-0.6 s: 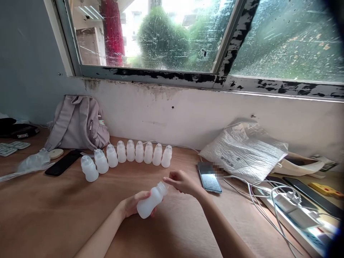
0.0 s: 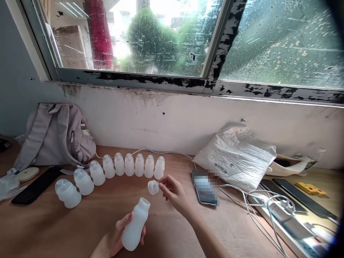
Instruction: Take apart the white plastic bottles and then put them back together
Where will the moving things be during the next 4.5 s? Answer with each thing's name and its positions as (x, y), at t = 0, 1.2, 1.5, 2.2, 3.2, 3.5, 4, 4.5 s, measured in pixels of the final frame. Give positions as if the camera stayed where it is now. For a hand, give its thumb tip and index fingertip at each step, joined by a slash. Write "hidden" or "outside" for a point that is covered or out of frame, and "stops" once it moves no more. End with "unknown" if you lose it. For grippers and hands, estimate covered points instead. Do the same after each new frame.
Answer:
white plastic bottle body: (135, 226) (168, 175) stops
white screw collar ring: (153, 188) (148, 212) (144, 213) (143, 201) (136, 198) (130, 190) (119, 191) (111, 193)
clear silicone nipple: (156, 186) (150, 206) (147, 208) (145, 198) (141, 198) (141, 193) stops
left hand: (133, 210)/(149, 216) (151, 221)/(149, 194) (149, 218)/(147, 206) (146, 206)/(146, 196) (139, 202)/(141, 193) (135, 192)/(135, 183) (121, 191)/(122, 186) (115, 195)/(114, 191)
right hand: (160, 183)/(161, 186) (175, 173)/(178, 172) (175, 171)/(176, 170) (166, 169)/(167, 168) (147, 200)/(144, 198) (146, 198)/(140, 193) (143, 194)/(141, 192) (145, 195)/(141, 189)

